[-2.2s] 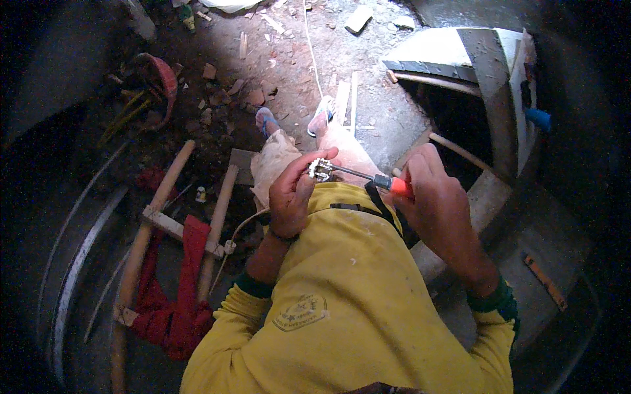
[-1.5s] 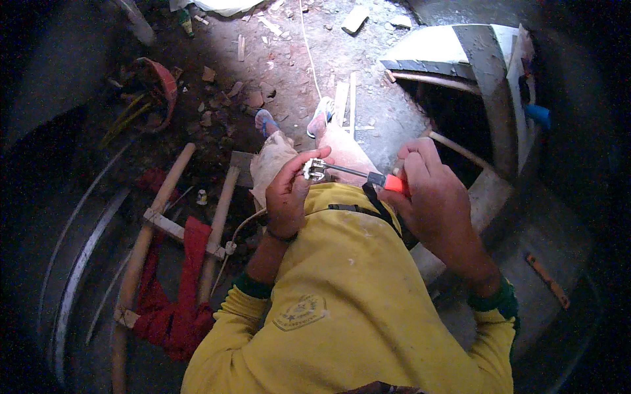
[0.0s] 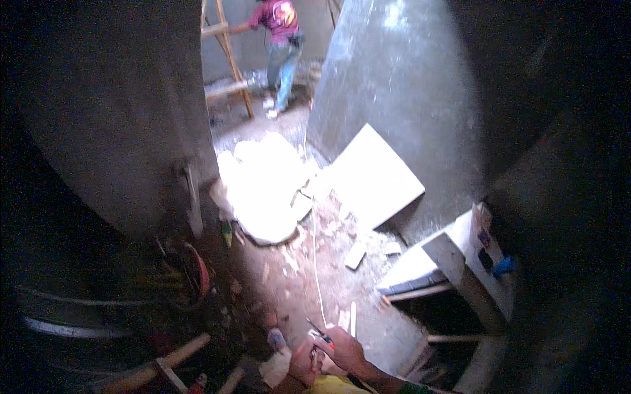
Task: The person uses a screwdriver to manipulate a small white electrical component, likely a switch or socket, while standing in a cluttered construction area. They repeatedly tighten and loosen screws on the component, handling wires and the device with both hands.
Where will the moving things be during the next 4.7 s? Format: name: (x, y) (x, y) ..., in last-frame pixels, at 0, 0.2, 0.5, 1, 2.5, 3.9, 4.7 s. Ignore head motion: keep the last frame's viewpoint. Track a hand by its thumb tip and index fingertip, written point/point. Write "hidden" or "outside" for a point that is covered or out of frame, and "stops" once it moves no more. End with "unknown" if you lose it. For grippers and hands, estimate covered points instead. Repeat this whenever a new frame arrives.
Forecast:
small white electrical plug component: hidden hidden hidden (319, 359) (331, 337) (349, 347) (325, 346)
orange-handled screwdriver: (321, 335) (366, 320) (358, 316) (345, 351) (377, 353) (375, 325) (369, 329)
white electrical cable with stripped ends: (317, 286) (317, 286) (317, 286) (317, 286) (317, 286) (365, 348) (357, 353)
left hand: (309, 340)/(322, 344) (301, 335)/(313, 340) (303, 344)/(303, 344) (316, 369)/(308, 354) (328, 330)/(335, 334) (350, 351)/(349, 341) (344, 338)/(346, 333)
right hand: (315, 342)/(322, 335) (351, 325)/(343, 314) (351, 325)/(352, 316) (318, 368)/(322, 348) (376, 359)/(371, 352) (361, 328)/(358, 328) (351, 337)/(347, 338)

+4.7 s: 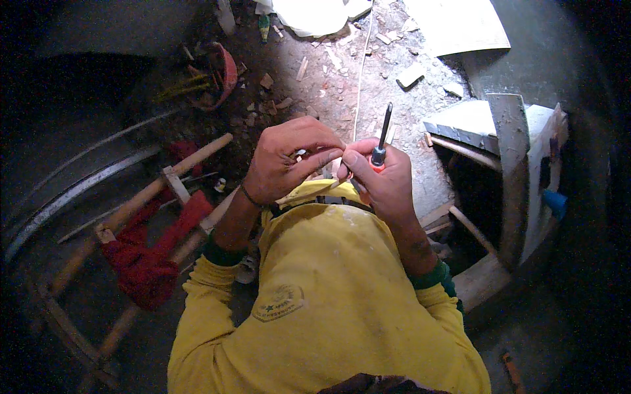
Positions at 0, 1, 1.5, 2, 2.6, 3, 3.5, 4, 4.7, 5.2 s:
small white electrical plug component: (300, 155) (248, 166) (248, 156) (248, 148) (275, 147) (267, 135) (293, 162) (305, 162) (325, 130) (313, 133)
orange-handled screwdriver: (379, 156) (360, 164) (334, 172) (339, 166) (343, 156) (373, 159) (366, 189) (372, 176) (371, 138) (341, 126)
white electrical cable with stripped ends: (335, 184) (305, 185) (284, 202) (297, 165) (306, 159) (319, 155) (323, 186) (338, 180) (340, 159) (328, 161)
left hand: (332, 152)/(338, 145) (285, 162)/(287, 159) (289, 194)/(298, 185) (283, 160)/(283, 157) (303, 139)/(299, 133) (290, 115)/(288, 110) (294, 176)/(298, 149) (282, 153)/(317, 155) (306, 110)/(332, 124) (302, 103)/(324, 126)
right hand: (346, 156)/(343, 155) (315, 167)/(332, 142) (298, 195)/(312, 172) (311, 179)/(316, 162) (306, 158)/(311, 140) (341, 132)/(341, 126) (324, 166)/(325, 160) (324, 164)/(331, 163) (342, 123)/(342, 119) (333, 123)/(332, 116)

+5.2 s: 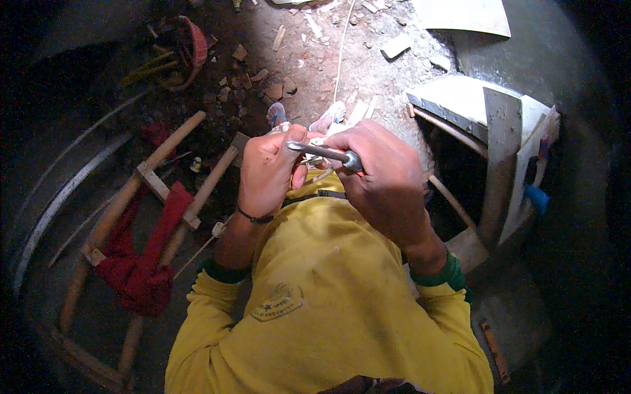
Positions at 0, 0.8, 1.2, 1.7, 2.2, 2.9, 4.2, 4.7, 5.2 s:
small white electrical plug component: (312, 158) (302, 150) (299, 146) (265, 151) hidden hidden hidden (259, 153) (277, 159)
orange-handled screwdriver: (347, 159) (328, 150) (332, 151) (366, 160) (365, 147) (360, 159) (327, 172) (352, 178) (340, 195)
white electrical cable with stripped ends: (323, 175) (310, 173) (308, 173) (306, 179) (314, 181) (312, 186) (273, 196) (296, 187) (286, 195)
left hand: (299, 124)/(323, 145) (287, 121)/(311, 147) (284, 121)/(301, 138) (302, 147)/(308, 156) (283, 153)/(287, 143) (302, 167)/(302, 162) (247, 164)/(247, 162) (242, 152)/(259, 131) (248, 157)/(280, 136)
right hand: (338, 154)/(338, 147) (323, 151)/(323, 142) (319, 150)/(318, 141) (322, 163)/(328, 156) (322, 154)/(327, 153) (320, 164)/(324, 158) (291, 160)/(288, 163) (303, 163)/(316, 158) (296, 167)/(309, 170)

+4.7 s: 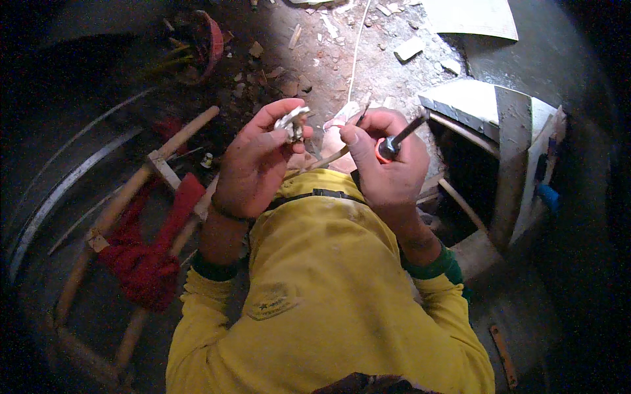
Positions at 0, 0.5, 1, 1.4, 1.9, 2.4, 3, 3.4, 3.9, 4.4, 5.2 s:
small white electrical plug component: (293, 123) (313, 127) (309, 123) (311, 119) (309, 115) (307, 114) (339, 150) (322, 140) (317, 159) (316, 162) (309, 161)
orange-handled screwdriver: (390, 147) (377, 157) (372, 152) (367, 142) (349, 138) (332, 136) (302, 264) (383, 211) (364, 217) (360, 214) (359, 210)
white electrical cable with stripped ends: (334, 156) (327, 160) (327, 159) (327, 155) (319, 153) (304, 152) (314, 187) (302, 230) (291, 237) (289, 236) (283, 235)
left hand: (277, 119)/(293, 104) (286, 121)/(316, 107) (284, 121)/(308, 102) (282, 115)/(309, 102) (280, 110)/(306, 99) (280, 107)/(305, 102) (320, 138)/(341, 137) (311, 144)/(327, 128) (309, 162)/(321, 144) (308, 166)/(318, 147) (303, 163)/(315, 149)
right hand: (343, 130)/(354, 127) (338, 131)/(352, 133) (338, 131)/(353, 131) (336, 127)/(350, 126) (328, 129)/(338, 121) (325, 129)/(329, 122) (315, 248)/(305, 232) (366, 228)/(389, 200) (358, 233)/(372, 215) (358, 230)/(370, 219) (352, 227)/(379, 224)

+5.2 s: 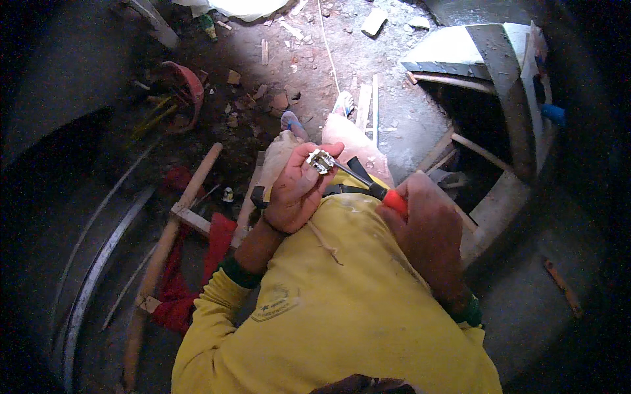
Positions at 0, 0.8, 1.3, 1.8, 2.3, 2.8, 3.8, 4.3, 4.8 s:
small white electrical plug component: (320, 162) (324, 161) (346, 181) (333, 171) (325, 171) (279, 114) (288, 113) (281, 115) (283, 116)
orange-handled screwdriver: (379, 192) (371, 153) (396, 170) (393, 195) (388, 105) (338, 87) (334, 71) stops
white electrical cable with stripped ends: (320, 237) (325, 235) (333, 244) (333, 245) (347, 231) (278, 128) (289, 123) (282, 131) (284, 132)
small thin metal blade: hidden hidden hidden hidden hidden hidden (310, 95) (285, 104) (287, 102)
left hand: (315, 166)/(322, 149) (323, 172)/(324, 145) (343, 192)/(343, 168) (331, 184)/(330, 166) (327, 177)/(318, 161) (280, 112)/(280, 114) (281, 109)/(290, 112) (272, 113)/(284, 113) (273, 114)/(283, 113)
right hand: (380, 208)/(405, 197) (343, 163)/(335, 155) (364, 176)/(359, 179) (363, 212)/(355, 204) (376, 97)/(373, 97) (345, 81)/(348, 81) (318, 90)/(316, 89) (296, 102)/(291, 98) (296, 106)/(284, 100)

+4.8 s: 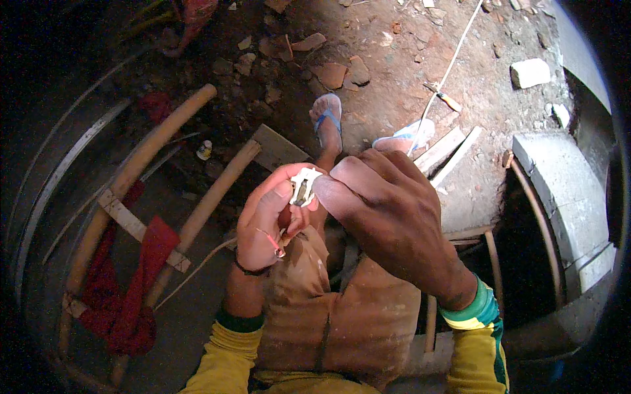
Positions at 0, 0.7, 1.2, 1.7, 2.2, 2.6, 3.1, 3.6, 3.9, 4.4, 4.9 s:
small white electrical plug component: (304, 187) (302, 174) (304, 172) (301, 174) (300, 172) (303, 170) (298, 173) (298, 173) (299, 171) stops
small thin metal blade: (330, 179) (340, 173) (322, 176) (328, 177) (324, 172) (322, 168) (316, 161) (313, 155) (312, 152) (315, 155) hidden
left hand: (282, 178)/(312, 170) (277, 170)/(320, 160) (281, 167)/(317, 159) (290, 181)/(304, 154) (290, 178)/(301, 154) (292, 176)/(299, 152) (281, 180)/(299, 157) (282, 175)/(303, 157) stops
right hand: (345, 211)/(326, 188) (353, 182)/(356, 178) (350, 187)/(343, 172) (341, 190)/(345, 181) (330, 197)/(330, 172) (324, 172)/(326, 169) (341, 175)/(333, 156) (336, 177)/(313, 154) (335, 165)/(324, 143) (333, 174)/(326, 158) (338, 181)/(325, 164)

